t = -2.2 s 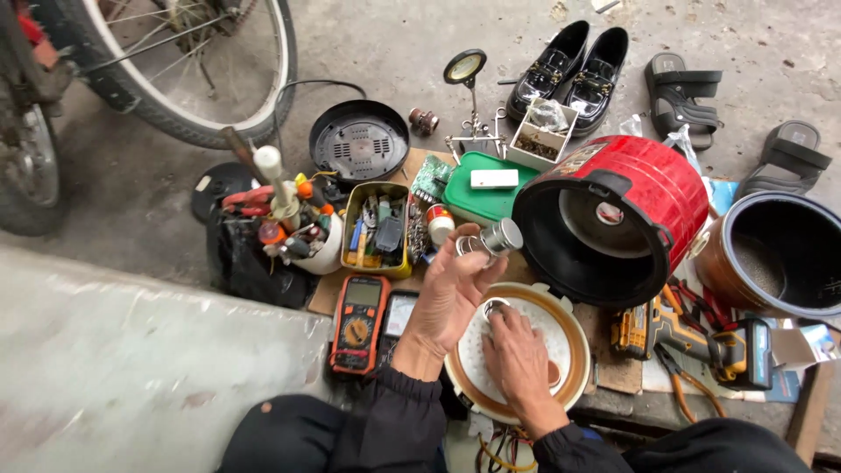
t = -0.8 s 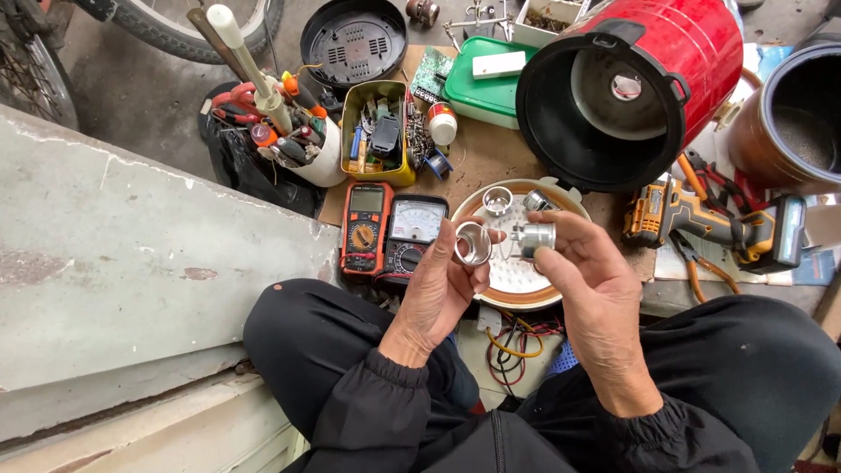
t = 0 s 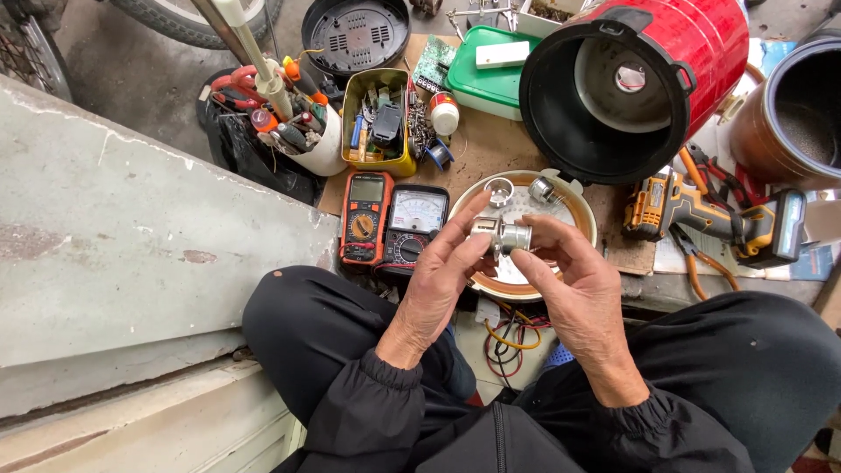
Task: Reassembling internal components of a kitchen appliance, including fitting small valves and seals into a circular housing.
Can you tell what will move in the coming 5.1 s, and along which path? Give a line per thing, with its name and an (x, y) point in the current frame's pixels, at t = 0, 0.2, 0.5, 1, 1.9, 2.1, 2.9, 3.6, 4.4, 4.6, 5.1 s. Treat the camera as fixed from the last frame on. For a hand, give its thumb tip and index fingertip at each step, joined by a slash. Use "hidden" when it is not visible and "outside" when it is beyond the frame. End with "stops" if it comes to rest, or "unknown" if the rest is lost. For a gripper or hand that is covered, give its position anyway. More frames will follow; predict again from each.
slotted metal sleeve: (486, 234) (500, 235) (512, 243) (521, 244) (520, 248) (519, 248) (530, 254) (532, 261) (512, 254) stops
round metal thermostat core with spring: (515, 238) (529, 236) (520, 239) (523, 242) (519, 247) (519, 247) (528, 252) (530, 260) (512, 254) stops
left hand: (485, 236)/(486, 192) (514, 256)/(490, 208) (546, 258)/(517, 212) (553, 260)/(516, 219) (545, 267)/(508, 219) (545, 269)/(506, 220) (550, 279)/(514, 223) (551, 280)/(522, 233) (533, 273)/(508, 234) stops
right hand: (511, 260)/(525, 219) (525, 253)/(532, 213) (539, 252)/(526, 222) (547, 250)/(532, 224) (548, 253)/(535, 231) (545, 255)/(536, 233) (557, 257)/(541, 241) (549, 253)/(534, 249) (531, 260)/(521, 245) (527, 263)/(521, 247) (542, 263)/(521, 245)

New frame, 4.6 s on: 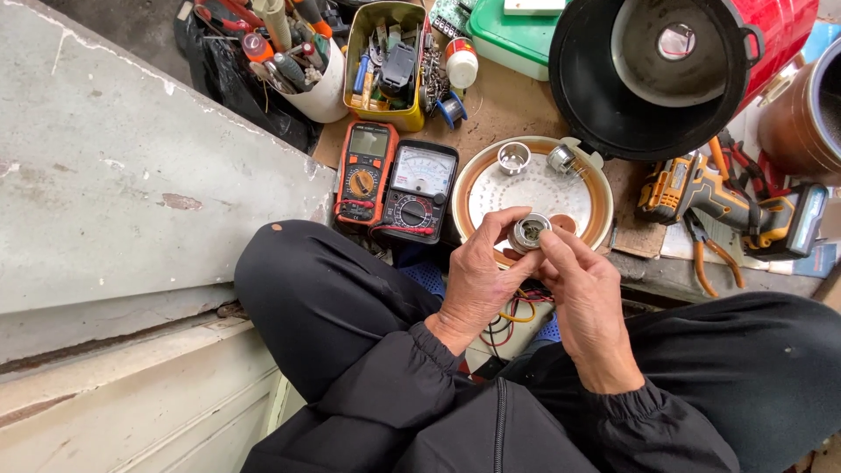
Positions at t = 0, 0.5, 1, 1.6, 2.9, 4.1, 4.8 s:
left hand: (551, 253)/(530, 209) (551, 255)/(529, 212) (549, 259)/(528, 214) (555, 262)/(529, 219) (551, 261)/(524, 221) (556, 269)/(532, 225) (556, 269)/(532, 225)

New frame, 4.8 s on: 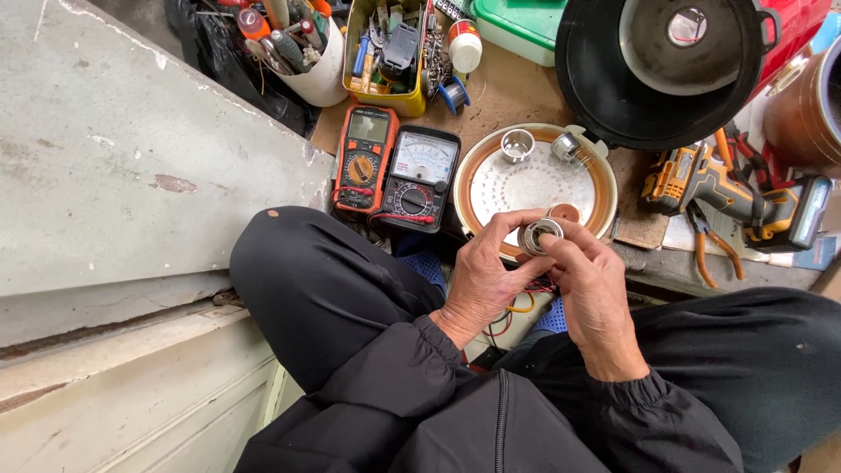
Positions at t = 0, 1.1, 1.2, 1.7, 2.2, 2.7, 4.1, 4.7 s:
right hand: (543, 241)/(542, 222) (540, 244)/(543, 223) (540, 246)/(543, 224) (549, 240)/(546, 223) (548, 237)/(545, 221) (560, 231)/(545, 216) (568, 235)/(556, 226) (574, 232)/(555, 223)

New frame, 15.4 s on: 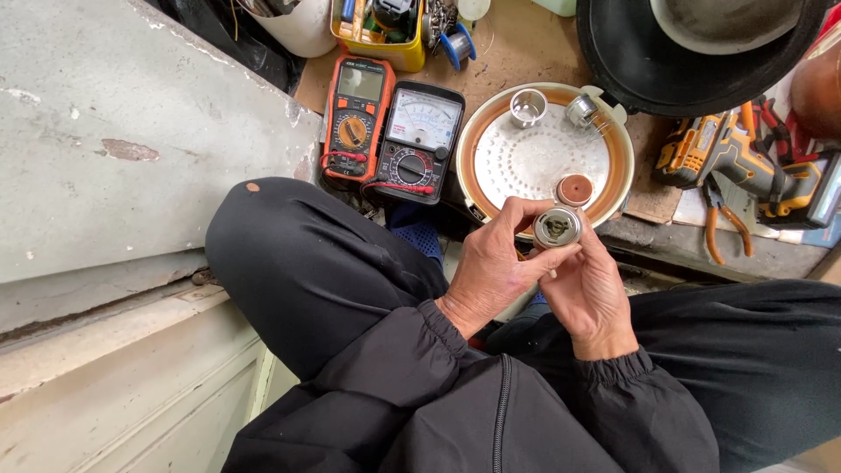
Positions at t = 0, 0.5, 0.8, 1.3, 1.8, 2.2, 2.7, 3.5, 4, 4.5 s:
slotted metal sleeve: (557, 227) (555, 226) (553, 225) (557, 229) (555, 227) (505, 203) (508, 270) hidden hidden hidden
left hand: (576, 251)/(551, 208) (575, 248)/(550, 208) (573, 247)/(550, 206) (575, 253)/(561, 202) (571, 257)/(561, 200) (530, 227)/(499, 179) (560, 258)/(563, 236) (555, 256)/(557, 254) stops

